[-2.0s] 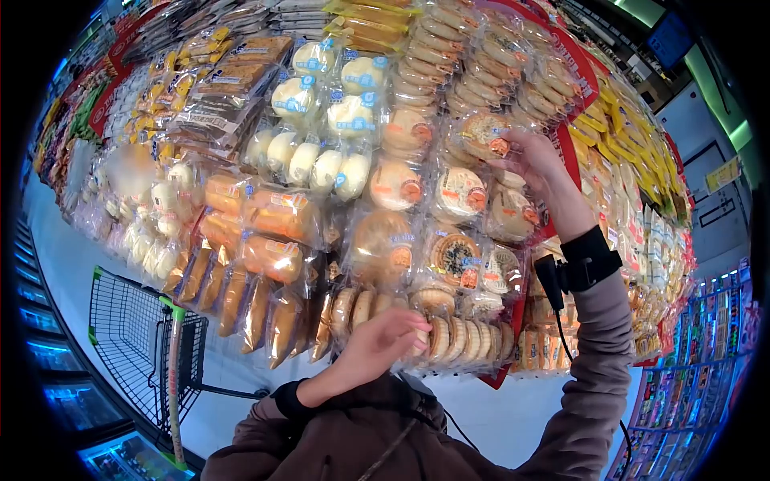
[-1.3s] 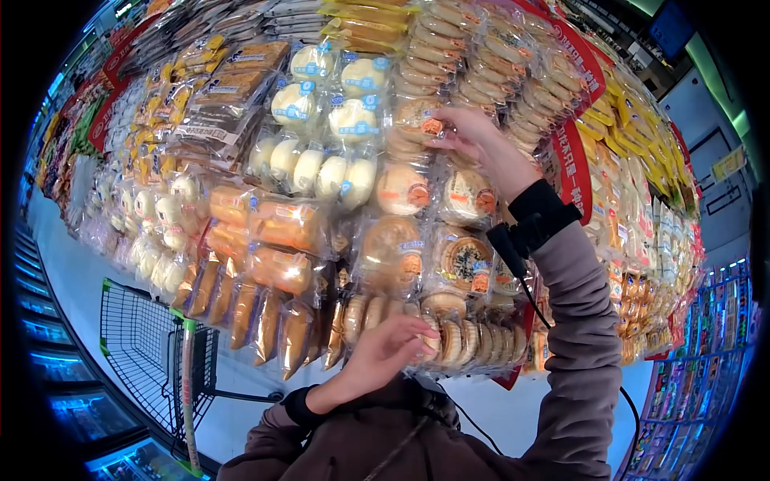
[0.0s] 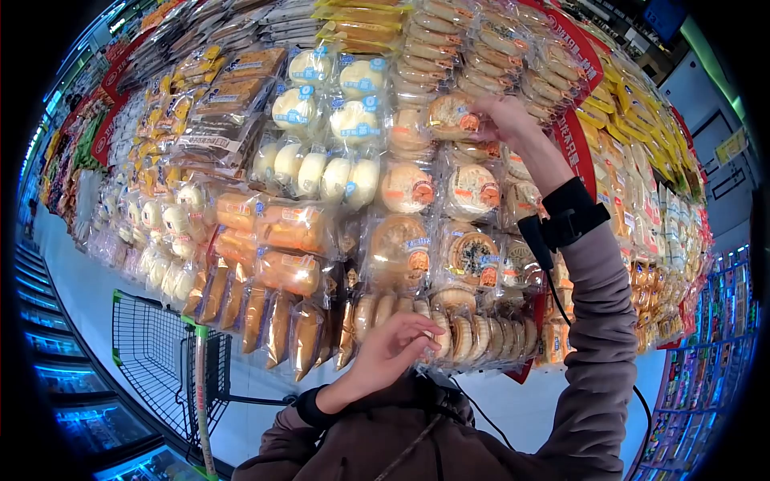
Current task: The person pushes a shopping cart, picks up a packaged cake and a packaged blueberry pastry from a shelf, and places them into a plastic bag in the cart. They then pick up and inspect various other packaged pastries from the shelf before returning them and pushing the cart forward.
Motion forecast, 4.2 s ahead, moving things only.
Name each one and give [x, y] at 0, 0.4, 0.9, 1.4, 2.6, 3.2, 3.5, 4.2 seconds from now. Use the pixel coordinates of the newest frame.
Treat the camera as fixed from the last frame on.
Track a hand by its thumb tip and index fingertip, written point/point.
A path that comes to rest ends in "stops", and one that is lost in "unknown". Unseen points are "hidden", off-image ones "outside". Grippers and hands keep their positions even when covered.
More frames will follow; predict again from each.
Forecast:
round pastry in clear wrapper with orange label: [455, 117] [446, 122] [456, 122] [482, 139] [542, 161] [505, 130] [484, 126] [485, 129]
left hand: [423, 341]/[431, 325] [421, 341]/[430, 325] [427, 341]/[434, 324] [341, 370]/[356, 345] [422, 190]/[419, 143] [457, 158]/[469, 118] [459, 150]/[458, 126] [466, 147]/[465, 112]
right hand: [470, 105]/[470, 110] [462, 111]/[463, 114] [473, 111]/[476, 117] [505, 131]/[514, 128] [567, 165]/[566, 158] [527, 129]/[524, 131] [503, 125]/[504, 130] [502, 122]/[510, 136]

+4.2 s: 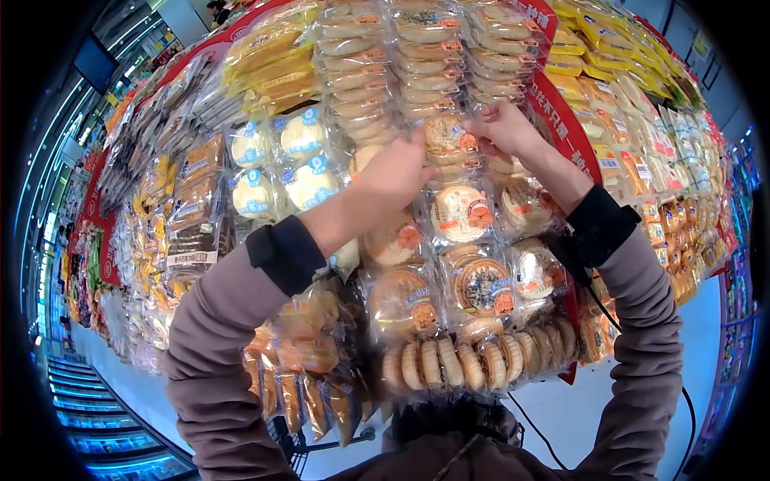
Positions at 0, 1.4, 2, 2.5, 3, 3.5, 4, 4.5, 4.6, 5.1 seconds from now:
wire shopping cart with green corners: [286, 447] [286, 447] [286, 447] [286, 447] [252, 458] [248, 459] [257, 462] [276, 467] [278, 468] [306, 475]
clear plastic bag with green print: hidden hidden hidden hidden [259, 464] [249, 471] [257, 478] outside outside outside
left hand: [433, 172]/[418, 131] [458, 362]/[428, 273] outside/[304, 447] outside outside outside outside outside outside outside
right hand: [464, 123]/[479, 135] [628, 310]/[590, 307] [612, 400]/[572, 408] [489, 462]/[459, 472] [382, 477]/[374, 478] [333, 465]/[332, 460] [274, 454]/[277, 448] [313, 469]/[323, 457] [320, 470]/[331, 459] [364, 471]/[374, 461]

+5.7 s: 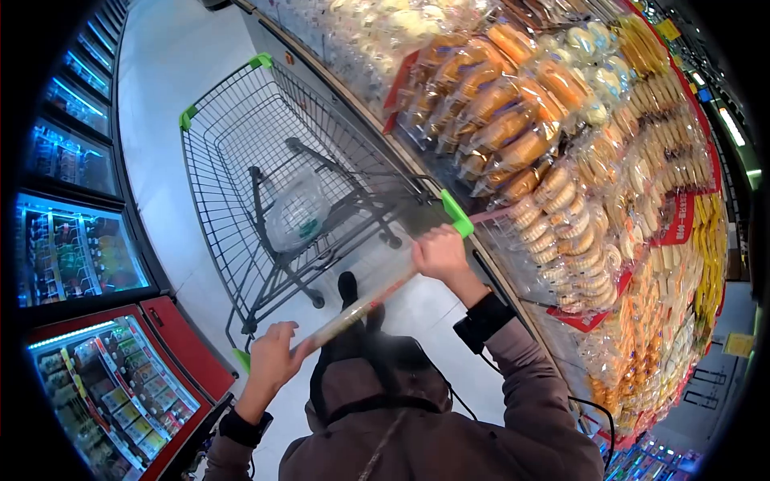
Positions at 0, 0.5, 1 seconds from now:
left hand: [298, 336]/[286, 326] [266, 188]/[256, 184] [298, 204]/[285, 203]
right hand: [411, 244]/[422, 249] [428, 253]/[433, 255] [429, 256]/[435, 255]

